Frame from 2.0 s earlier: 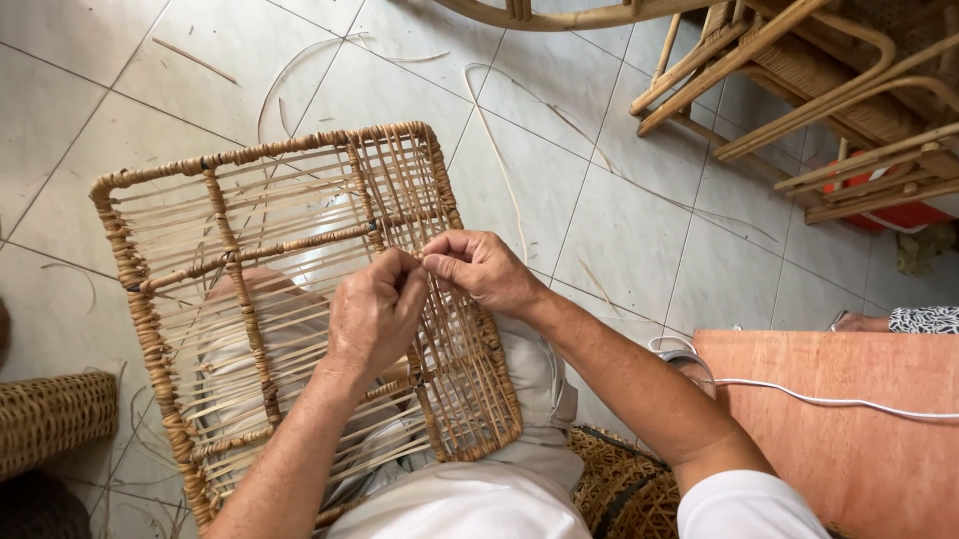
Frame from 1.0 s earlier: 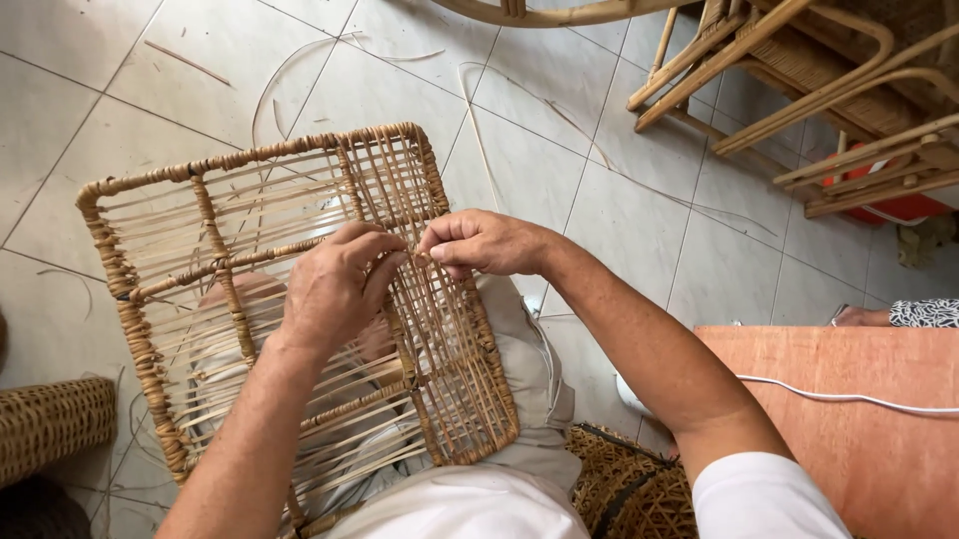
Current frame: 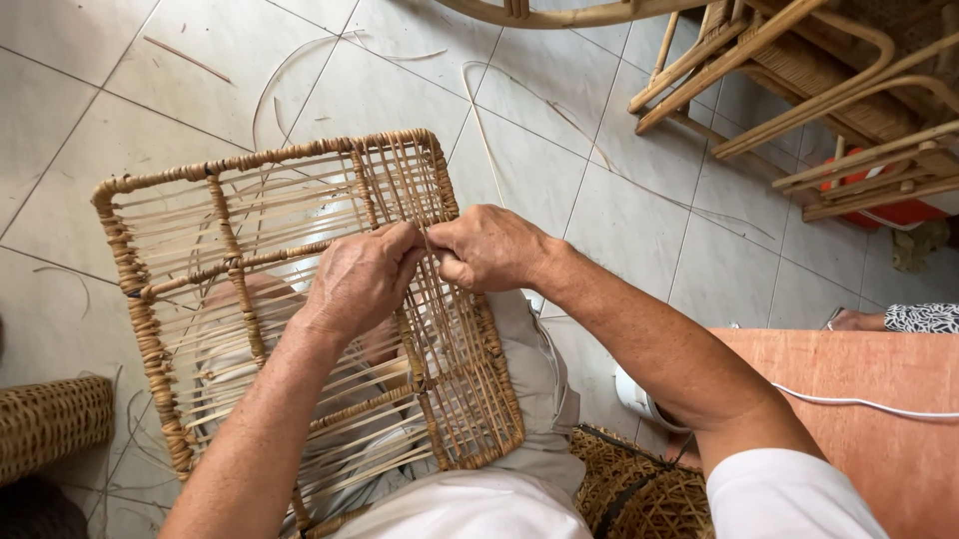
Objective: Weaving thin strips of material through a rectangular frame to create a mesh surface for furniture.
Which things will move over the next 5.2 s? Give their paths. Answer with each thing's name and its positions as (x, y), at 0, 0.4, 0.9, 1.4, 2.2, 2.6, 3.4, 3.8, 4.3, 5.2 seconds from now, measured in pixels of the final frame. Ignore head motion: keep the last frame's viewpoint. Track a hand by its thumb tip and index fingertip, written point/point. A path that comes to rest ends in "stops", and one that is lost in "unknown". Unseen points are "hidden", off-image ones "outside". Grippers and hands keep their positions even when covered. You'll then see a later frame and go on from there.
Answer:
long thin pale rattan strip: (426, 238) (442, 229) (446, 234) (451, 242) (437, 235) (431, 245) (418, 271) (408, 279) (405, 293) (449, 250)
left hand: (410, 248)/(408, 256) (412, 236)/(412, 244) (430, 252)/(433, 260) (436, 257)/(435, 261) (422, 245)/(422, 253) (418, 264)/(417, 237) (409, 270)/(405, 286) (400, 282)/(400, 301) (402, 313)/(400, 299) (439, 261)/(436, 262)
right hand: (449, 256)/(450, 259) (460, 227)/(453, 237) (473, 241)/(473, 260) (455, 249)/(473, 267) (455, 235)/(446, 251) (440, 242)/(440, 266) (424, 274)/(417, 274) (415, 280)/(408, 283) (417, 291)/(397, 295) (465, 248)/(455, 263)

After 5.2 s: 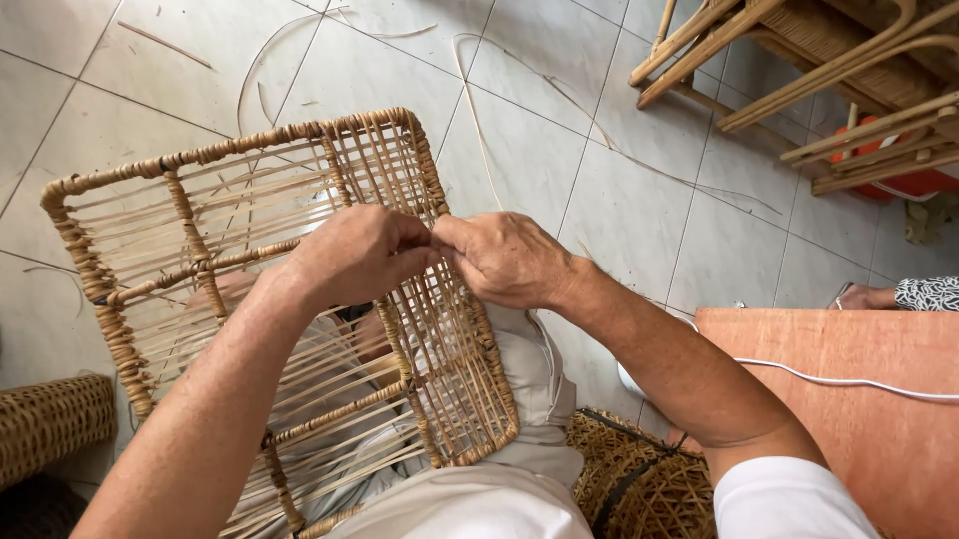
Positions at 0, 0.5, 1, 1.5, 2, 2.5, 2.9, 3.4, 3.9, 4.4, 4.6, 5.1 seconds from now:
long thin pale rattan strip: (436, 244) (444, 253) (442, 238) (430, 225) (422, 222) (433, 240) (434, 241) (426, 243) (445, 244) (438, 234) (426, 235) (431, 240)
left hand: (425, 255)/(423, 256) (431, 255)/(419, 257) (418, 240)/(422, 249) (412, 217)/(415, 221) (400, 210)/(404, 220) (400, 210)/(406, 215) (405, 235)/(410, 219) (403, 231)/(401, 228) (414, 249)/(416, 232) (406, 246)/(417, 252) (404, 239)/(416, 254) (399, 239)/(410, 255)
right hand: (453, 242)/(442, 257) (464, 250)/(446, 267) (460, 245)/(443, 255) (422, 236)/(425, 239) (424, 230)/(422, 228) (423, 225)/(419, 226) (416, 228)/(419, 229) (408, 238)/(415, 242) (443, 218)/(432, 236) (452, 217)/(455, 226) (444, 216)/(443, 238) (464, 239)/(443, 262)

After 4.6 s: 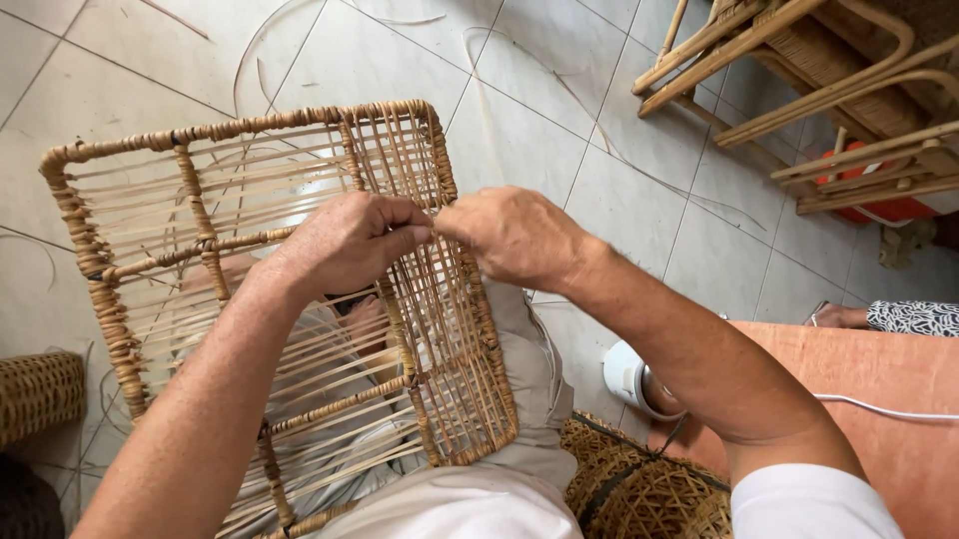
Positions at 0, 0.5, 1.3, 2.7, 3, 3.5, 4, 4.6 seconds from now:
long thin pale rattan strip: (435, 226) (439, 231) (430, 227) (420, 232) (420, 236) (412, 248) (407, 269) (393, 267)
left hand: (414, 229)/(424, 245) (409, 229)/(419, 246) (407, 227)/(408, 246) (403, 252)/(403, 219) (406, 247)/(398, 247) (409, 260)/(405, 283) (404, 282)/(403, 300) (403, 286)/(404, 308)
right hand: (454, 208)/(450, 230) (471, 233)/(449, 255) (442, 233)/(429, 237) (436, 232)/(428, 252) (434, 234)/(425, 254) (411, 239)/(409, 257) (409, 265)/(401, 275) (396, 256)/(390, 272)

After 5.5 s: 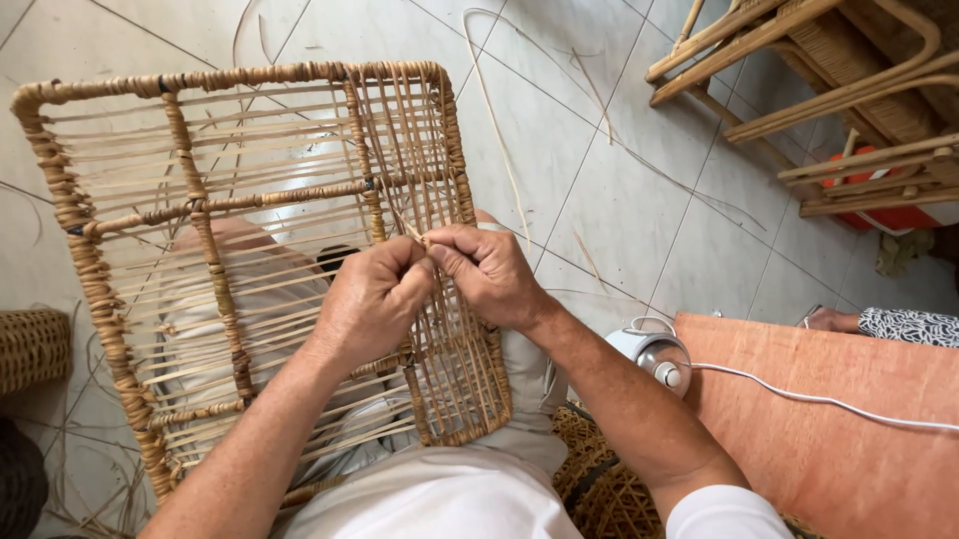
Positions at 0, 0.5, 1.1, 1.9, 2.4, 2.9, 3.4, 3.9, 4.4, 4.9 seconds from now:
rectangular woven rattan frame: (279, 269) (281, 273) (283, 275) (275, 277) (272, 281) (269, 283) (288, 279) (300, 273) (285, 278) (279, 275)
long thin pale rattan strip: (423, 243) (420, 248) (412, 250) (440, 239) (432, 246) (444, 241) (445, 219) (443, 214) (453, 203) (440, 200)
left hand: (430, 265)/(429, 294) (421, 268)/(416, 299) (415, 277)/(412, 305) (422, 236)/(417, 240) (419, 246)/(412, 251) (423, 248)/(422, 244) (441, 225)/(442, 231) (438, 218)/(438, 212) (428, 209)/(435, 211) (430, 209)/(446, 210)
right hand: (437, 247)/(414, 246) (424, 249)/(405, 242) (420, 249)/(408, 252) (460, 247)/(442, 258) (438, 249)/(425, 256) (457, 242)/(452, 257) (445, 209)/(487, 233) (451, 209)/(487, 233) (473, 194)/(479, 220) (454, 190)/(503, 215)

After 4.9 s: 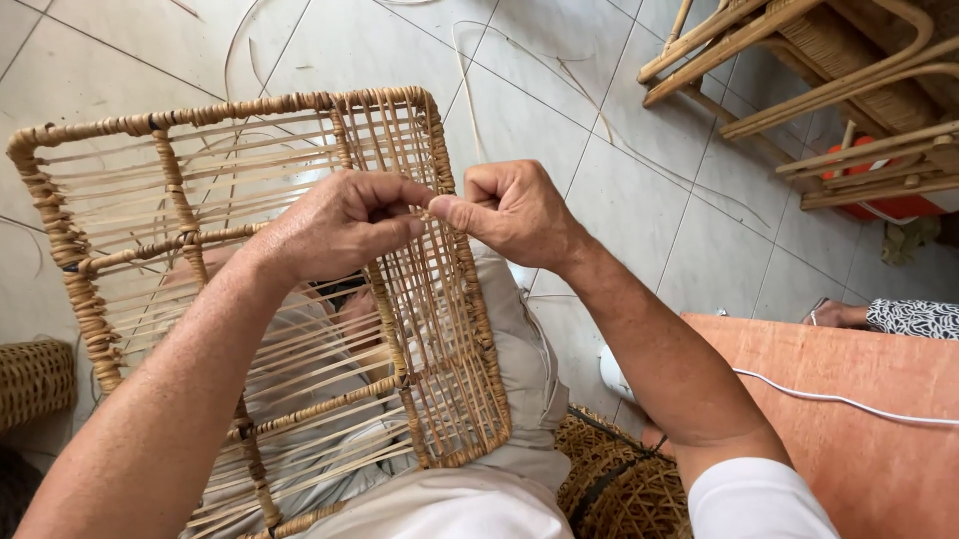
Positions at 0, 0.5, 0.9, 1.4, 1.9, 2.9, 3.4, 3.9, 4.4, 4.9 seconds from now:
long thin pale rattan strip: (427, 214) (438, 212) (451, 198) (442, 195) (431, 212) (447, 215) (431, 245) (409, 242) (412, 255) (388, 252)
left hand: (418, 224)/(434, 224) (424, 227)/(426, 224) (419, 216)/(425, 215) (414, 202)/(421, 209) (412, 226)/(417, 225) (421, 237)/(429, 204) (418, 264)/(422, 268) (403, 258)/(393, 273) (402, 270)/(391, 279) (391, 268)/(387, 290)
right hand: (441, 204)/(491, 226) (443, 209)/(495, 231) (465, 185)/(493, 208) (442, 206)/(438, 206) (437, 217)/(440, 220) (455, 214)/(447, 232) (441, 251)/(428, 259) (412, 254)/(404, 244) (408, 261)/(410, 260) (409, 257)/(388, 249)

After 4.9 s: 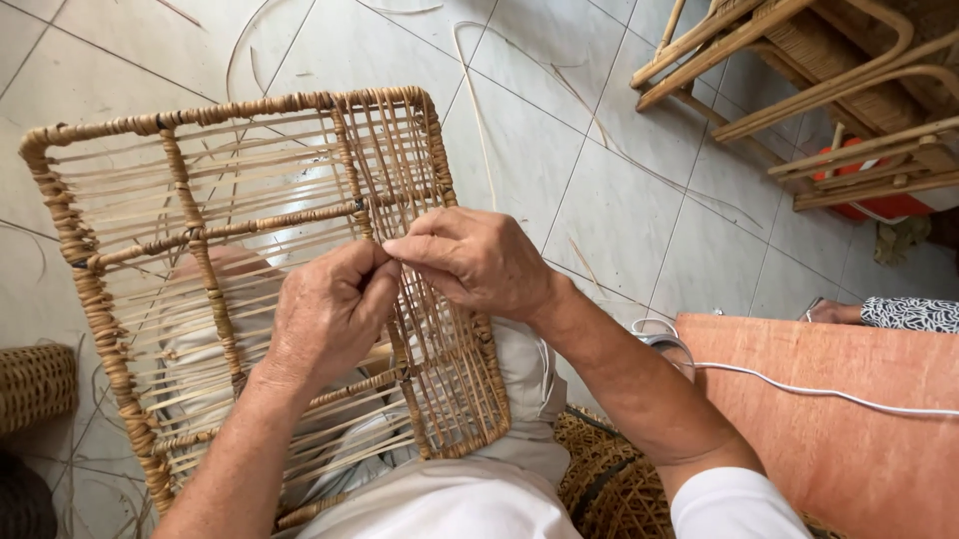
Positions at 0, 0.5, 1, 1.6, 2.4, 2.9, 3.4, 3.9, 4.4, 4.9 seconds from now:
long thin pale rattan strip: (390, 253) (393, 265) (392, 269) (392, 270) (438, 238) (438, 244) (439, 249) (435, 238) stops
left hand: (393, 269)/(389, 291) (390, 286)/(389, 308) (393, 290)/(390, 312) (388, 287)/(392, 313) (417, 247)/(420, 241) (426, 254)/(426, 247) (422, 257)/(424, 256) stops
right hand: (410, 258)/(390, 250) (411, 262)/(399, 266) (412, 265)/(397, 274) (402, 265)/(403, 280) (457, 244)/(456, 249) (458, 250)/(446, 259) (459, 257)/(443, 269) (445, 233)/(443, 237) stops

